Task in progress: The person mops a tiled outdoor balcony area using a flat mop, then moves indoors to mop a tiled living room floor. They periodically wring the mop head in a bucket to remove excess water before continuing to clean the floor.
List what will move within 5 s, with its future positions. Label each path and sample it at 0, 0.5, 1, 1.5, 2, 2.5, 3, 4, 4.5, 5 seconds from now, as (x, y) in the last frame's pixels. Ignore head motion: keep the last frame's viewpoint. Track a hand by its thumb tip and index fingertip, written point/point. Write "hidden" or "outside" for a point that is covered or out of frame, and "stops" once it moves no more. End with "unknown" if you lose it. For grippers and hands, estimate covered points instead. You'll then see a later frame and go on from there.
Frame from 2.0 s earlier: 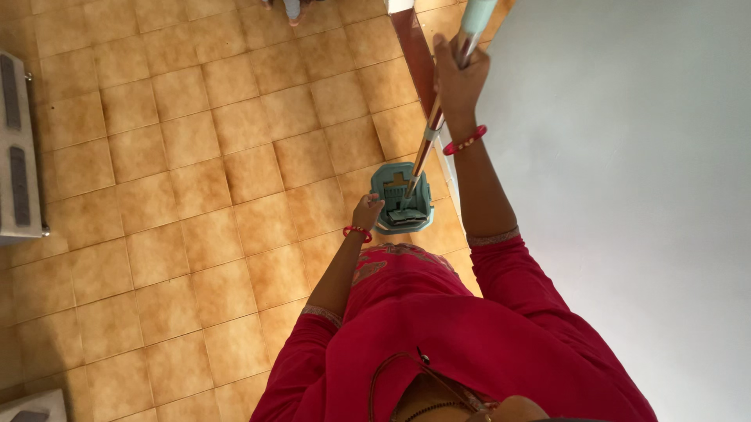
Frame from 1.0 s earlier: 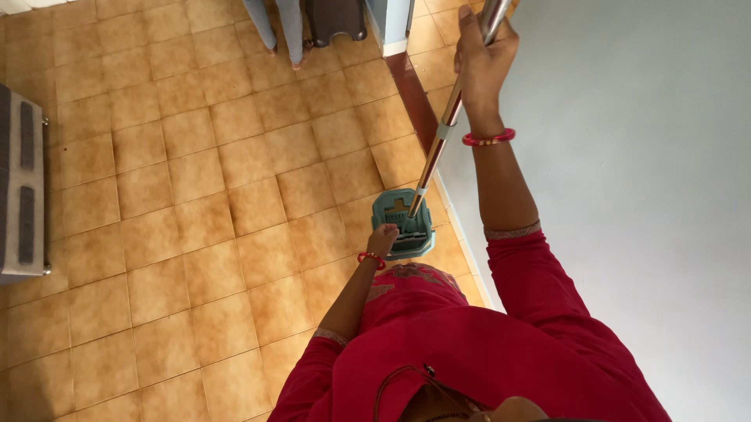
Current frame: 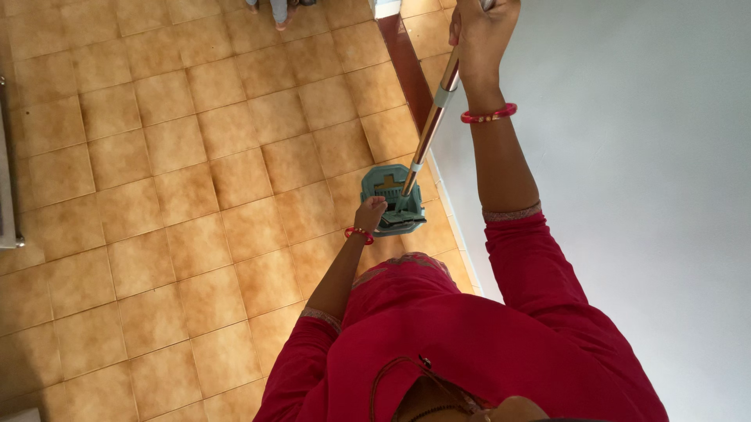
flat mop with teal head and metal handle: (441, 98) (398, 127) (431, 107) (413, 149) (415, 158) (432, 124) (437, 110) (444, 76) (441, 69) (465, 72)
left hand: (388, 200)/(384, 196) (383, 202)/(381, 198) (382, 196)/(379, 192) (386, 193)/(386, 189) (396, 192)/(392, 186) (421, 169)/(414, 156) (425, 155)/(420, 146) (428, 129)/(423, 115) (426, 121)/(423, 105) (479, 92)/(472, 71)
right hand: outside/(464, 21) (384, 121)/(390, 134) (444, 4)/(449, 39) (409, 91)/(415, 111) (408, 138)/(411, 153) (445, 25)/(451, 60) (456, 6)/(459, 39) unknown

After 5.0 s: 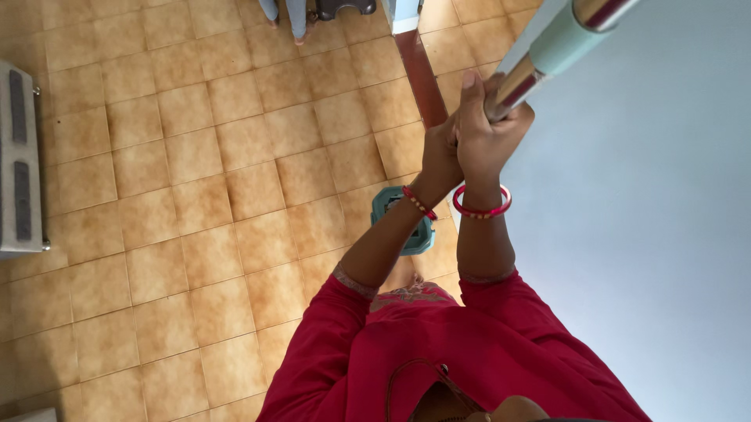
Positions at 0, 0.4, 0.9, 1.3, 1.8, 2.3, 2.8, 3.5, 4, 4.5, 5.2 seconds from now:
flat mop with teal head and metal handle: (475, 122) (430, 159) (423, 154) (415, 129) (308, 205) (267, 334) outside outside outside outside outside
left hand: (491, 137)/(483, 116) (438, 154)/(440, 148) (424, 178)/(416, 162) (373, 186)/(356, 169) (288, 231)/(275, 223) (229, 392)/(193, 397) outside outside outside outside outside
right hand: (470, 73)/(477, 115) (415, 139)/(420, 160) (410, 140)/(417, 159) (414, 7)/(433, 52) (273, 155)/(293, 161) (261, 350)/(270, 347) outside outside outside outside outside

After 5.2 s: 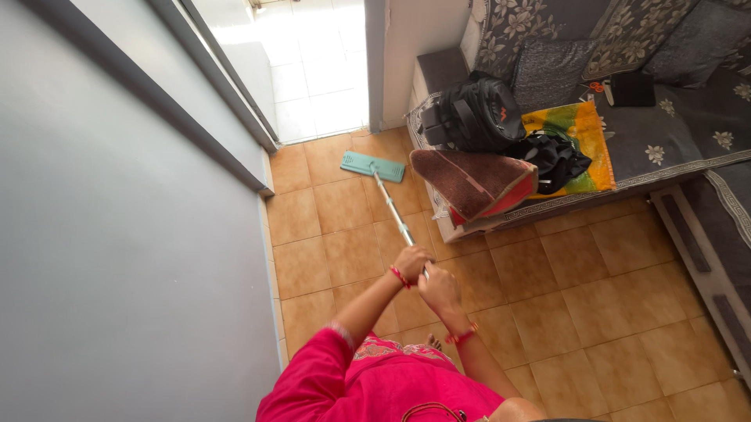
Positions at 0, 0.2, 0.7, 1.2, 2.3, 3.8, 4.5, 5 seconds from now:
flat mop with teal head and metal handle: (391, 204) (375, 206) (351, 190) (328, 183) (299, 212) (285, 218) (321, 389) (302, 331)
left hand: (429, 271)/(431, 266) (416, 268)/(411, 267) (394, 236)/(392, 236) (371, 222)/(369, 225) (349, 268)/(345, 269) (340, 248)/(337, 247) (379, 409)/(375, 410) (348, 359)/(346, 355)
right hand: (422, 276)/(427, 272) (403, 279)/(409, 272) (384, 247)/(388, 245) (362, 237)/(366, 235) (336, 287)/(340, 267) (321, 254)/(325, 248) outside outside

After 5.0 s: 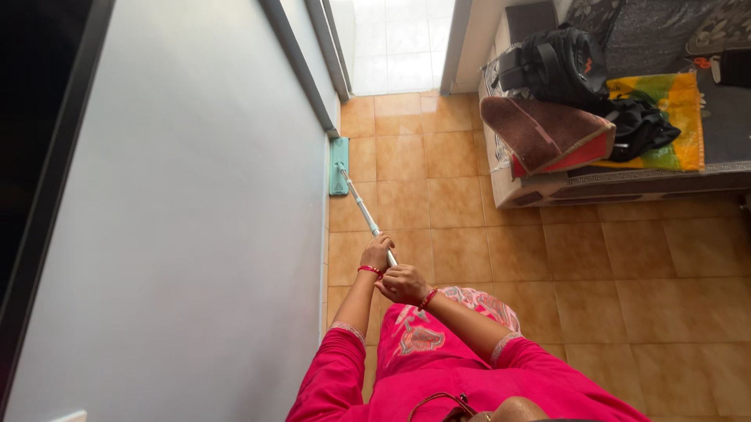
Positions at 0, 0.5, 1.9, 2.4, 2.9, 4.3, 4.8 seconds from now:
flat mop with teal head and metal handle: (361, 205) (369, 205) (402, 128) (460, 240) (462, 211) (492, 245) (523, 363)
left hand: (395, 248)/(394, 243) (395, 239)/(390, 237) (405, 170)/(402, 152) (467, 268)/(467, 265) (461, 280)/(458, 281) (499, 281)/(488, 279) outside
right hand: (375, 284)/(386, 285) (367, 264)/(377, 274) (395, 166)/(394, 173) (458, 264)/(455, 281) (448, 305)/(452, 302) (493, 293)/(485, 301) outside

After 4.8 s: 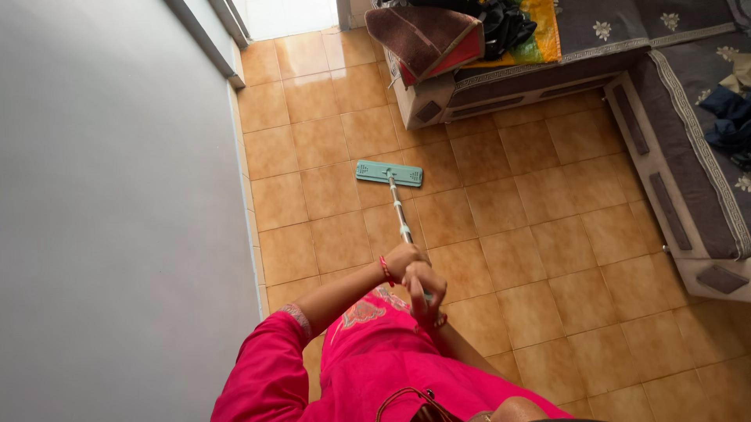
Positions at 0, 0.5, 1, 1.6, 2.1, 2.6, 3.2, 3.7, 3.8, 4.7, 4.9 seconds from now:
flat mop with teal head and metal handle: (399, 209) (384, 182) (300, 221) (254, 273) (229, 236) (237, 241) (260, 309) (274, 401) (274, 414) outside outside
left hand: (418, 281)/(420, 272) (411, 244)/(409, 241) (342, 277)/(346, 274) (316, 320)/(310, 321) (283, 258)/(279, 259) (314, 225)/(311, 226) (314, 236)/(316, 244) (305, 321)/(299, 328) (304, 333)/(298, 337) outside outside
right hand: (415, 276)/(410, 286) (395, 247)/(391, 257) (316, 302)/(317, 305) (286, 365)/(292, 362) (245, 303)/(242, 302) (285, 213)/(293, 238) (279, 170)/(298, 204) (271, 264)/(283, 279) (274, 275)/(284, 288) outside outside

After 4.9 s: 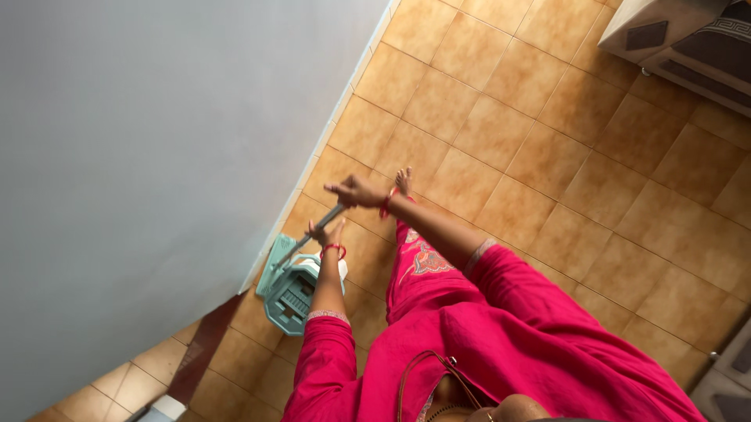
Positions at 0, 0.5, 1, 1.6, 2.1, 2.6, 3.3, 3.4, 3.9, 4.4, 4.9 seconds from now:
flat mop with teal head and metal handle: (305, 239) (351, 163) (404, 102) outside (506, 136) (535, 111) outside outside (574, 226) (607, 301) (704, 190)
left hand: (348, 208)/(306, 209) (386, 151)/(344, 144) (422, 127)/(397, 101) (427, 120)/(414, 84) (506, 187)/(511, 187) (521, 213)/(503, 203) (481, 108)/(475, 77) (482, 114)/(476, 85) (565, 273)/(547, 264) (560, 351)/(551, 342) (639, 237)/(651, 219)
right hand: (328, 187)/(345, 207) (323, 134)/(368, 143) (363, 156)/(388, 162) (431, 49)/(436, 71) (492, 186)/(488, 201) (527, 208)/(517, 215) (524, 6)/(522, 18) (525, 38)/(522, 48) (552, 295)/(547, 300) (556, 398)/(554, 399) (637, 244)/(627, 249)

